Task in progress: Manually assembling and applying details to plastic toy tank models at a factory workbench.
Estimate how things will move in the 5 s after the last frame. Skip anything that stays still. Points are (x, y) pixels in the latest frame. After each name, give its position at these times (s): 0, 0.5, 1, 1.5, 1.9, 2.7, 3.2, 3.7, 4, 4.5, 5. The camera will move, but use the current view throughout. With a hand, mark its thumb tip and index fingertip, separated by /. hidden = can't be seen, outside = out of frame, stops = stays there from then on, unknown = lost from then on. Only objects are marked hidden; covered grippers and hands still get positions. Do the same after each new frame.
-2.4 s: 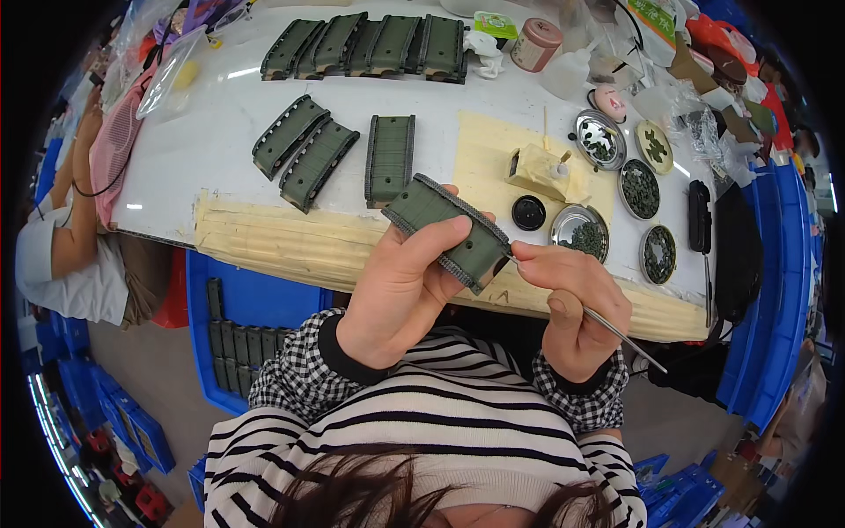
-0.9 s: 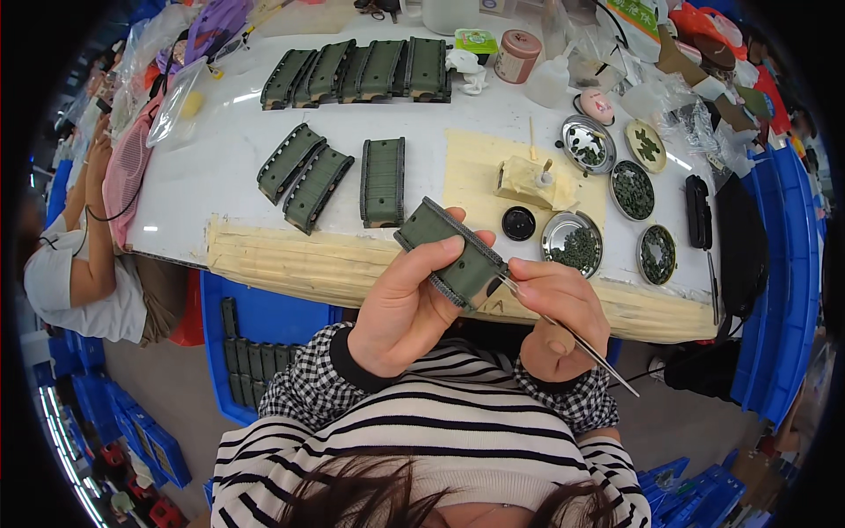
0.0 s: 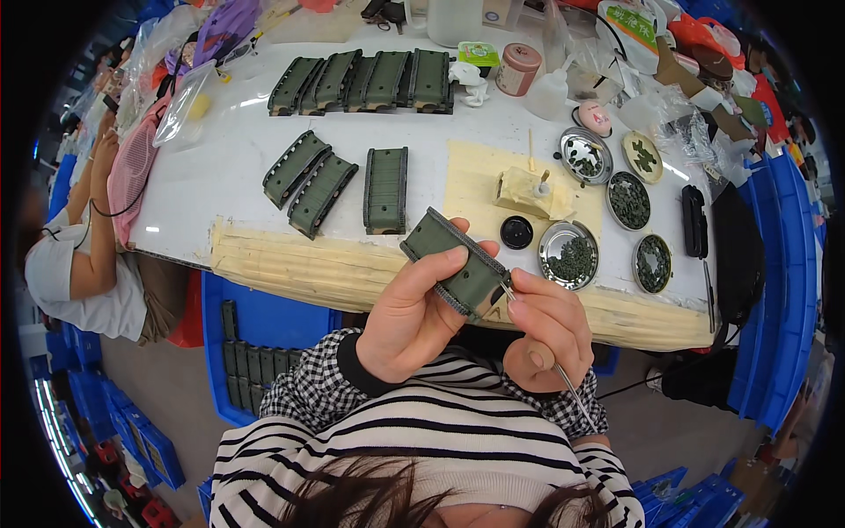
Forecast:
green camouflage model bridge section: (456, 263) (456, 263) (429, 212) (446, 203) (431, 226) (457, 257) (472, 271) (497, 296) (499, 294) (501, 292) (451, 246)
metal tweezers: (551, 356) (546, 358) (607, 344) (609, 339) (625, 290) (615, 266) (624, 286) (546, 358) (586, 303) (582, 302) (580, 254)
left hand: (450, 253)/(459, 225) (451, 253)/(462, 226) (395, 192)/(434, 170) (387, 173)/(471, 187) (431, 236)/(436, 177) (451, 244)/(471, 238) (465, 253)/(480, 270) (482, 257)/(495, 285) (483, 254)/(493, 291) (486, 255)/(499, 287) (428, 235)/(423, 175)
right hand: (509, 340)/(515, 301) (503, 346)/(515, 302) (605, 362)/(579, 300) (610, 356)/(577, 290) (600, 263)/(585, 256) (587, 248)/(583, 245) (597, 262)/(577, 256) (510, 325)/(506, 293) (547, 299)/(528, 275) (546, 296)/(524, 279) (546, 236)/(538, 235)

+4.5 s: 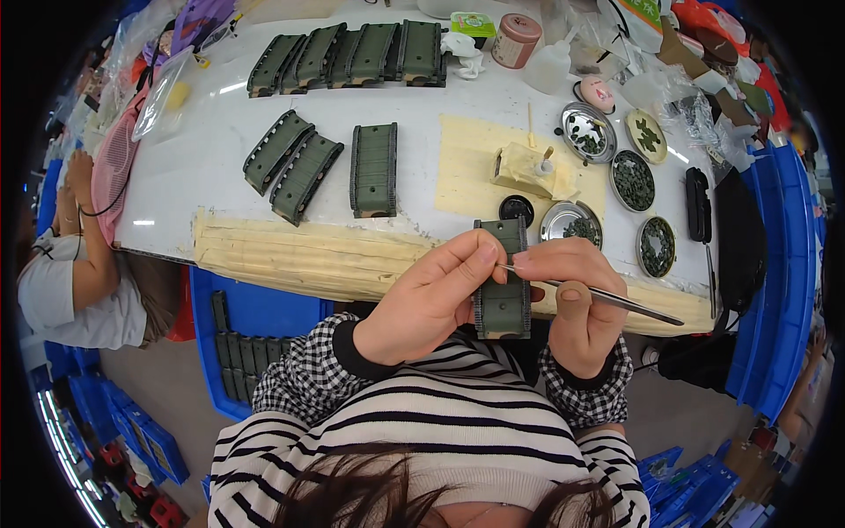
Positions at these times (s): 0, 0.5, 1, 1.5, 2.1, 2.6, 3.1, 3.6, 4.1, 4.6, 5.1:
green camouflage model bridge section: (502, 280) (446, 229) (435, 225) (446, 222) (445, 221) (447, 221) (453, 223) (459, 225) (465, 183) (477, 205) (476, 221)
metal tweezers: (591, 293) (585, 237) (575, 232) (576, 314) (575, 311) (567, 330) (560, 351) (579, 348) (610, 334) (580, 348) (568, 343)
left hand: (485, 240)/(499, 273) (421, 219)/(414, 153) (401, 207)/(407, 164) (418, 208)/(415, 173) stops
right hand: (553, 286)/(527, 266) (548, 218)/(539, 216) (540, 216)/(533, 213) (523, 292)/(504, 275) (518, 287)/(503, 270) (506, 308)/(498, 281) (493, 346)/(494, 294) (538, 357)/(526, 299) (627, 357)/(560, 283) (517, 336)/(537, 284) (523, 308)/(520, 277)

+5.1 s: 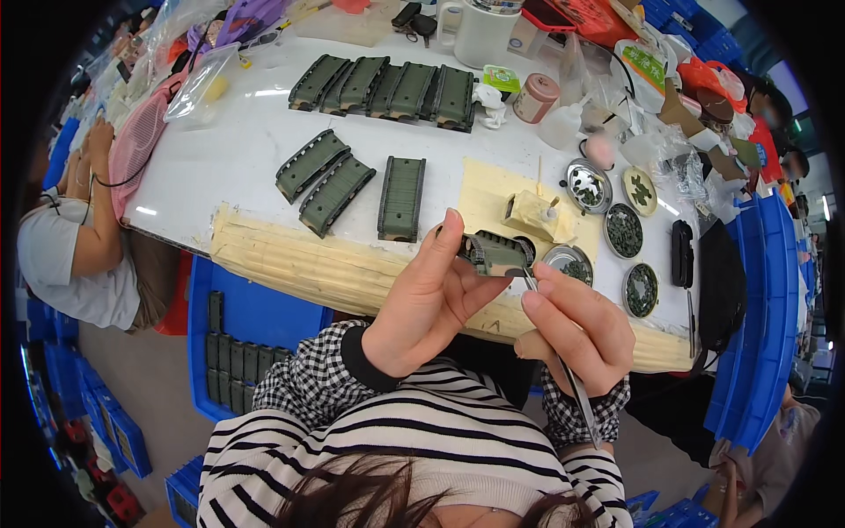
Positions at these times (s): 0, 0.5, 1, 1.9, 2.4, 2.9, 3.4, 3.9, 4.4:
green camouflage model bridge section: (492, 252) (491, 254) (482, 226) (483, 302) (488, 300) (491, 283) (494, 288) stops
metal tweezers: (564, 356) (558, 357) (601, 353) (641, 215) (663, 217) (512, 358) (527, 364) (553, 325) (528, 338)
left hand: (445, 210)/(478, 226) (446, 211)/(477, 226) (437, 193)/(489, 213) (455, 294)/(456, 266) (481, 313)/(504, 260) (501, 290)/(511, 289) (499, 285)/(510, 295) (491, 309)/(492, 233) (494, 315)/(499, 244)
right hand: (527, 327)/(528, 298) (529, 325)/(524, 297) (546, 350)/(569, 294) (629, 225)/(634, 218) (651, 226)/(651, 222) (536, 317)/(531, 292) (521, 305)/(525, 290) (542, 276)/(553, 262) (544, 295)/(546, 266)

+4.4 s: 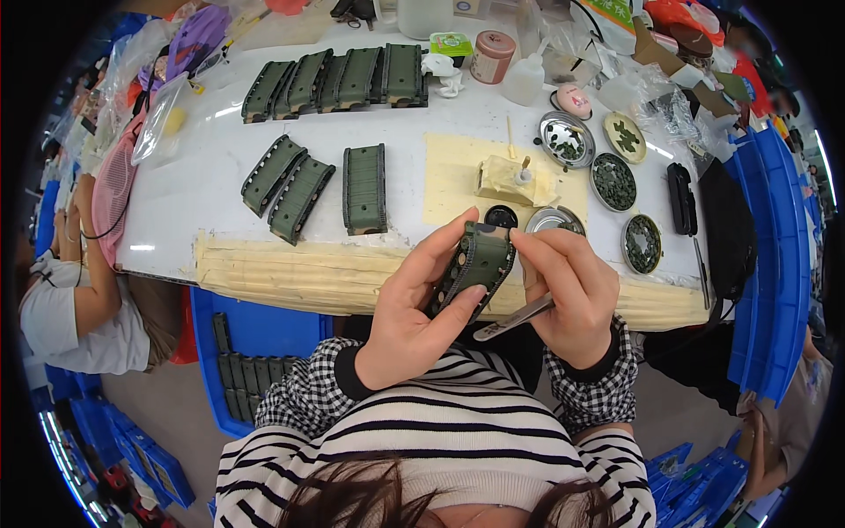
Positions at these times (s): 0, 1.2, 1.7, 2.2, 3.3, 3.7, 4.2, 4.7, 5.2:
green camouflage model bridge section: (473, 272) (490, 278) (477, 274) (469, 271) (462, 248) (467, 247) (473, 276) (477, 278) (481, 276)
metal tweezers: (518, 317) (572, 325) (652, 237) (658, 233) (519, 346) (543, 326) (534, 318) (508, 332) (524, 330)
left hand: (477, 296)/(469, 220) (485, 299)/(479, 221) (485, 290)/(465, 210) (476, 285)/(453, 206) (486, 271)/(488, 268) (477, 278)/(489, 265) (470, 296)/(487, 224) (462, 301)/(487, 224) (460, 302)/(485, 225)
right hand: (530, 267)/(524, 236) (555, 274)/(562, 244) (644, 244)/(649, 237) (650, 239)/(651, 231) (513, 281)/(510, 256) (512, 278)/(514, 258) (506, 255)/(511, 238) (508, 269)/(503, 241) (504, 270)/(502, 241)

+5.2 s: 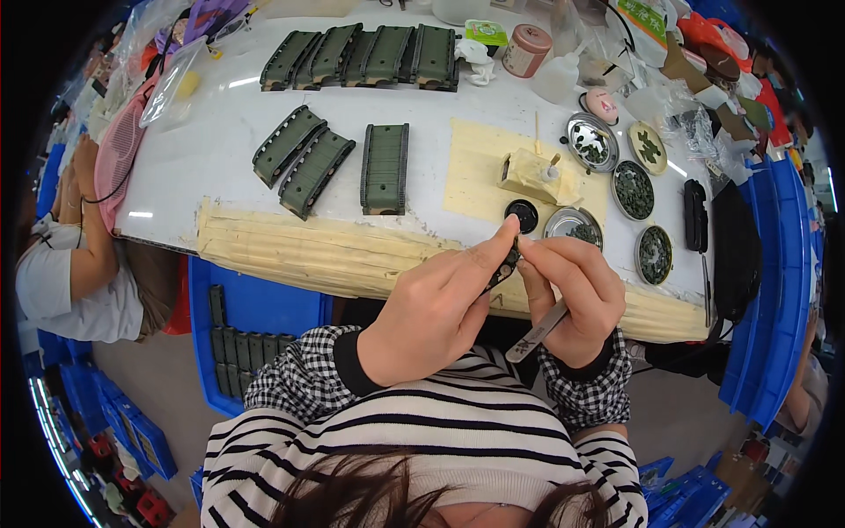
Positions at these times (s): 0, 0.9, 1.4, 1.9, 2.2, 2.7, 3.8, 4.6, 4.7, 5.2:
green camouflage model bridge section: (500, 269) (496, 279) (496, 277) (498, 275) (477, 254) (473, 267) (476, 244) (472, 256) stops
metal tweezers: (540, 329) (570, 324) (594, 318) (630, 278) (591, 183) (660, 264) hidden (624, 264) (623, 265) (626, 230)
thin wooden glue applicator stick: (554, 161) (554, 161) (554, 161) (554, 161) (554, 161) (565, 199) (572, 168) (546, 217) (545, 218) (576, 169)
left hand: (474, 294)/(511, 218) (487, 292)/(518, 220) (496, 293)/(511, 221) (490, 293)/(494, 220) (474, 240)/(494, 198) (461, 229)/(503, 213) (448, 211)/(488, 183) (490, 282)/(484, 204) (490, 281)/(483, 204) (485, 278)/(477, 205)
right hand: (523, 266)/(528, 236) (521, 270)/(533, 246) (531, 270)/(544, 245) (593, 232)/(590, 219) (591, 183)/(586, 154) (605, 195)/(601, 181) (580, 172)/(587, 162) (577, 214)/(559, 201) (575, 215)/(559, 201) (596, 171)/(593, 166)

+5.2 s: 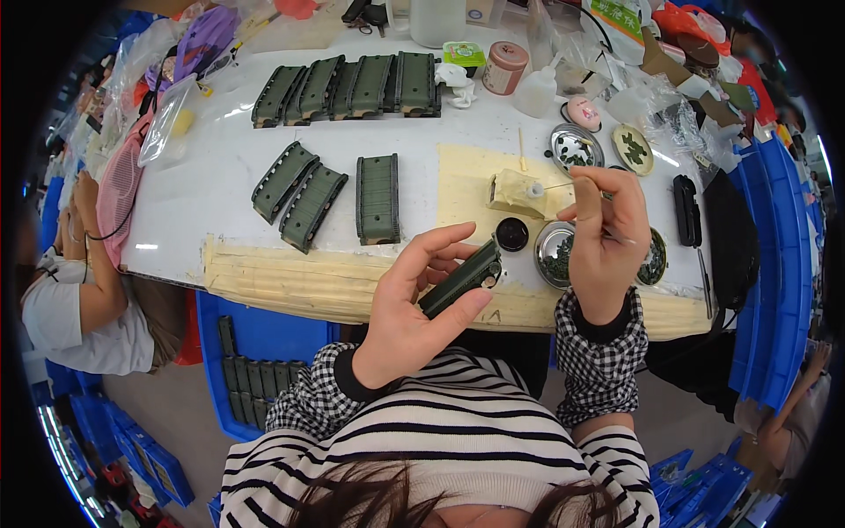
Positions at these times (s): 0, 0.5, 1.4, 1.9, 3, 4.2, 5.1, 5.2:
green camouflage model bridge section: (462, 279) (465, 283) (465, 286) (441, 280) hidden (229, 217) stops
green camouflage model bridge section: (285, 181) (285, 181) (285, 181) (285, 181) (236, 159) (497, 316) (482, 295) (482, 295)
metal tweezers: (613, 239) (622, 275) (620, 238) (578, 224) (636, 294) (586, 268) (548, 364) (547, 364)
thin wooden glue applicator stick: (558, 185) (544, 232) (561, 196) (537, 178) stops
left hand: (479, 298)/(467, 229) (484, 301)/(474, 232) (488, 304)/(475, 234) (406, 265)/(451, 237) (248, 167)/(220, 134) (492, 272)/(505, 305) (473, 262)/(492, 291) (473, 262)/(492, 291)
right hand: (578, 184)/(576, 179) (571, 223)/(558, 213) (584, 186)/(578, 182) (563, 192)/(565, 163) (610, 263)/(597, 266) (559, 267)/(530, 274) (489, 344)/(505, 299) (489, 343)/(506, 301)

